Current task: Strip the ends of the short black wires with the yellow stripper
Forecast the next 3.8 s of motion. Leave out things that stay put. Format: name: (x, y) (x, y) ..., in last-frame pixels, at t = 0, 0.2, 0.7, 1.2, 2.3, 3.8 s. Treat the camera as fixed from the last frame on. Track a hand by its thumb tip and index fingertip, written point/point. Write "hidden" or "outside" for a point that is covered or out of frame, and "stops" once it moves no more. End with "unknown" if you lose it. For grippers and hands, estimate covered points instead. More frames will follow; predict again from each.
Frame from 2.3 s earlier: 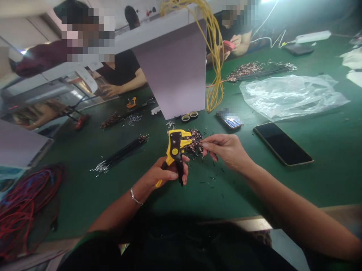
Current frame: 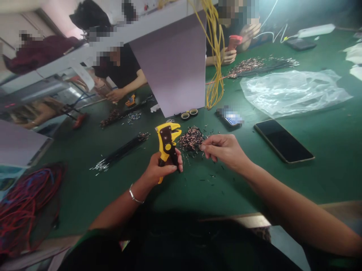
yellow and black wire stripper: (167, 147) (165, 146) (163, 143) (169, 145) (179, 157) (176, 156)
short black wire: (201, 146) (200, 149) (194, 161) (198, 153) (190, 158) (190, 159)
left hand: (178, 169)/(179, 155) (175, 169)/(178, 151) (173, 168)/(177, 151) (173, 171)/(181, 149) (184, 181)/(190, 164) (186, 171)/(181, 168)
right hand: (200, 147)/(202, 151) (200, 151)/(203, 156) (196, 164)/(197, 167) (198, 154)/(201, 159) (189, 158)/(194, 166) (186, 160)/(194, 166)

